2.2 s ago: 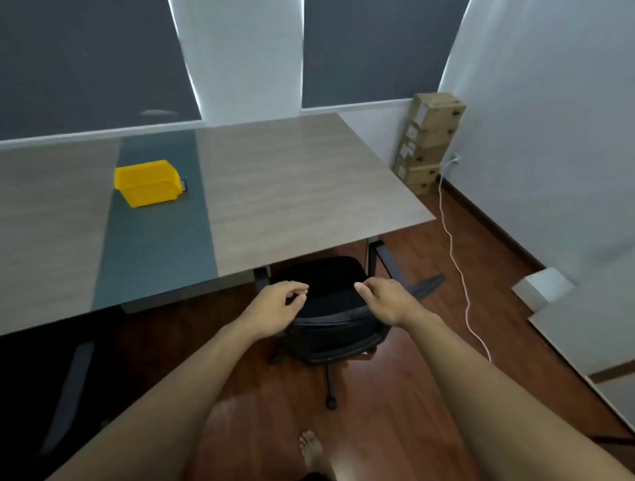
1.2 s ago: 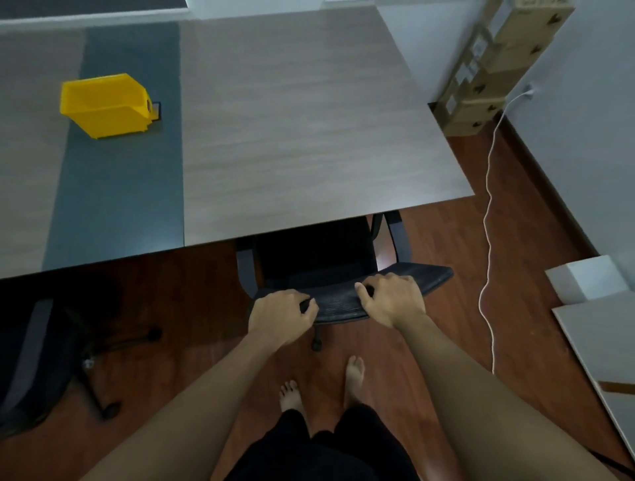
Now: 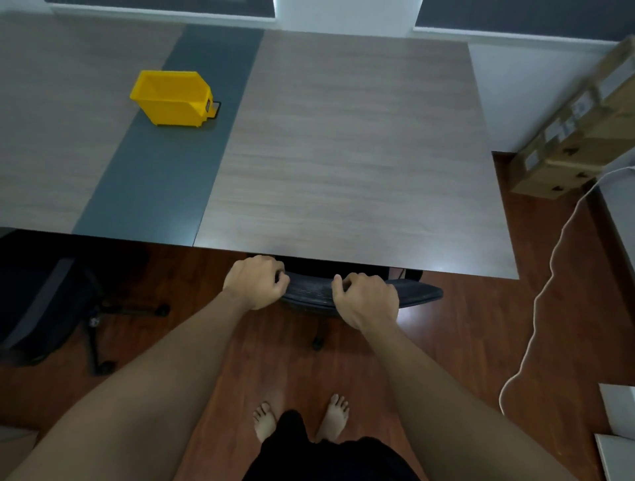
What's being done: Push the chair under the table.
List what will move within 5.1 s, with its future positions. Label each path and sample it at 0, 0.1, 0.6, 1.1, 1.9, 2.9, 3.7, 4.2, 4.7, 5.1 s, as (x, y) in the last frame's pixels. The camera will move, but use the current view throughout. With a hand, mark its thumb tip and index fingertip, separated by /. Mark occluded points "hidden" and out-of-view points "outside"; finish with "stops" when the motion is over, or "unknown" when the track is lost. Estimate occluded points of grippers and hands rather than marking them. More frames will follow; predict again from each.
black office chair: (42, 303) (42, 303) (42, 303) (42, 303) (42, 303) outside outside (22, 281) (32, 263) (34, 257)
left hand: (283, 274)/(277, 282) (283, 272)/(271, 284) (201, 300)/(200, 278) outside outside outside outside outside outside outside
right hand: (338, 277)/(348, 291) (338, 276)/(348, 289) (246, 264)/(263, 258) (29, 296)/(70, 281) outside outside outside outside outside outside

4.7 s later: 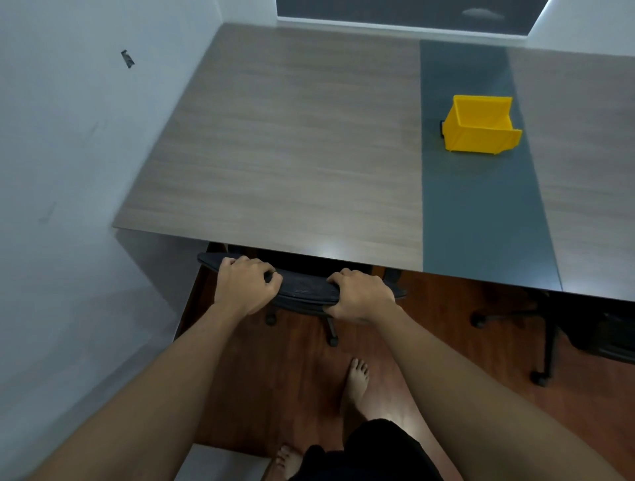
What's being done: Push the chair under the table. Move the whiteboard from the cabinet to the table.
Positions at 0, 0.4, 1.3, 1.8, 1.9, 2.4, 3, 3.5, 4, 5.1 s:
black office chair: (303, 290) (300, 282) (301, 280) (308, 278) (316, 278) (292, 278) stops
left hand: (275, 273)/(270, 277) (271, 259)/(268, 263) (273, 265)/(271, 268) (267, 300)/(265, 282) (281, 309)/(280, 288) (430, 328)/(427, 307) (496, 274)/(476, 248) (481, 256)/(465, 233) (477, 257)/(465, 232) (475, 257)/(464, 232)
right hand: (322, 305)/(329, 281) (318, 291)/(327, 270) (322, 294)/(330, 275) (335, 307)/(343, 286) (349, 312)/(356, 288) (493, 327)/(493, 306) (533, 274)/(541, 255) (518, 258)/(531, 242) stops

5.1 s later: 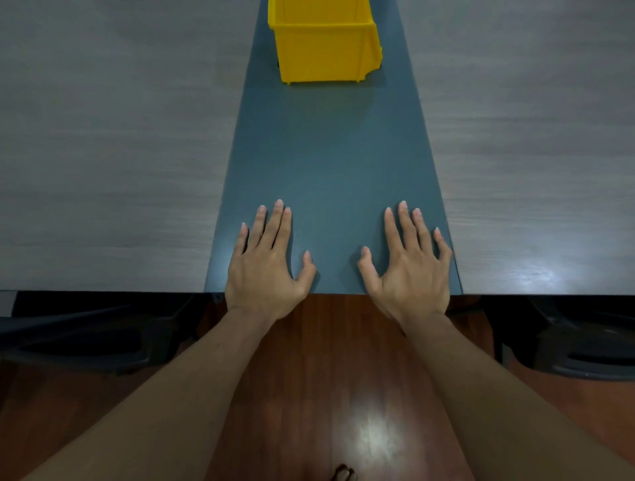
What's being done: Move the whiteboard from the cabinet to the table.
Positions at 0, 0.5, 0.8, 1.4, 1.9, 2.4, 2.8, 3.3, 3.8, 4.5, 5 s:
left hand: (304, 252)/(281, 208) (302, 253)/(280, 208) (303, 252)/(281, 208) (111, 359)/(103, 247) unknown
right hand: (368, 247)/(396, 210) (368, 247)/(396, 210) (363, 250)/(393, 208) (296, 285)/(362, 216) unknown

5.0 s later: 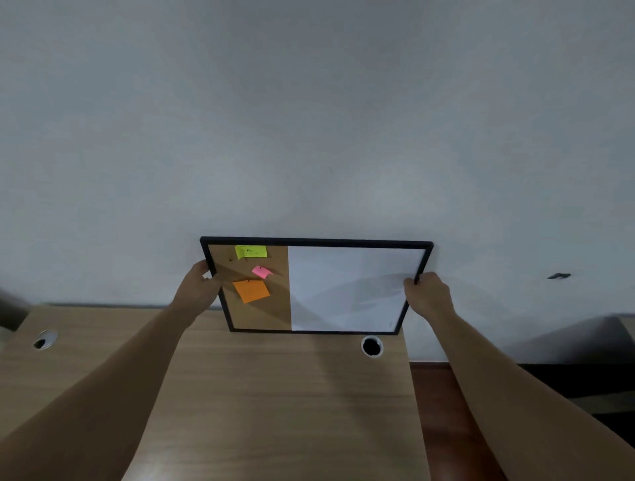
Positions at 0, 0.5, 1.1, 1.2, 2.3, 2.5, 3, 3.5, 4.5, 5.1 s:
black-framed whiteboard with cork panel: (316, 288) (315, 302) (362, 333) (378, 344) outside outside outside outside outside outside
left hand: (227, 272)/(216, 260) (203, 285)/(210, 290) (236, 294)/(241, 302) (256, 296)/(262, 301) outside outside outside outside outside outside
right hand: (408, 280)/(414, 283) (429, 292)/(429, 292) (512, 344)/(507, 342) (542, 364)/(536, 363) outside outside outside outside outside outside

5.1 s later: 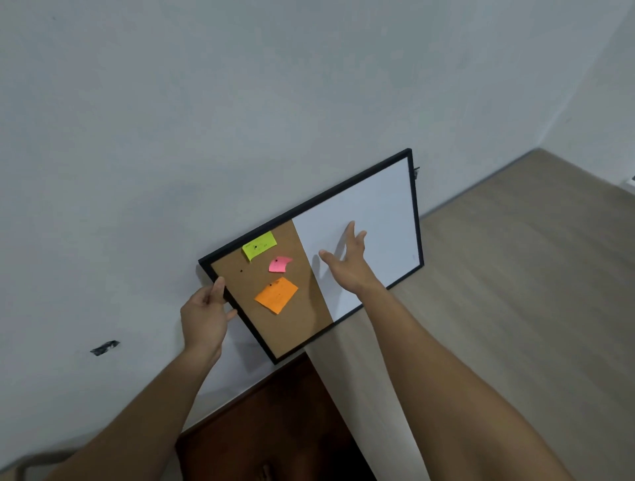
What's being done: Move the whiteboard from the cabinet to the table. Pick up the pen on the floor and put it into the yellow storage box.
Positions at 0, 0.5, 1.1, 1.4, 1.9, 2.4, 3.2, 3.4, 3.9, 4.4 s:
black-framed whiteboard with cork panel: (325, 256) (322, 255) (338, 234) (350, 226) (355, 221) (356, 222) (369, 227) stops
left hand: (220, 281)/(227, 279) (254, 309)/(247, 302) (274, 287)/(261, 283) (286, 280)/(285, 281) (292, 275)/(292, 277) (295, 274)/(289, 272) (279, 315)/(272, 305) (281, 361)/(279, 341) outside unknown
right hand: (321, 251)/(353, 223) (333, 263)/(363, 233) (342, 238)/(381, 220) (355, 228)/(394, 210) (360, 223)/(400, 206) (365, 225)/(406, 215) (392, 299)/(418, 293) (401, 370)/(435, 358) outside unknown

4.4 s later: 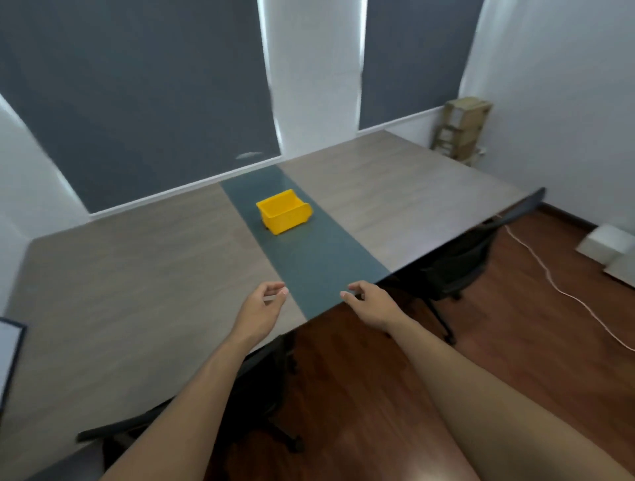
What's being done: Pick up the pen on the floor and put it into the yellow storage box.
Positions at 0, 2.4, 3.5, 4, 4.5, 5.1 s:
red pen: hidden outside outside outside outside (538, 269)
white pen with green cap: hidden outside hidden outside outside (587, 282)

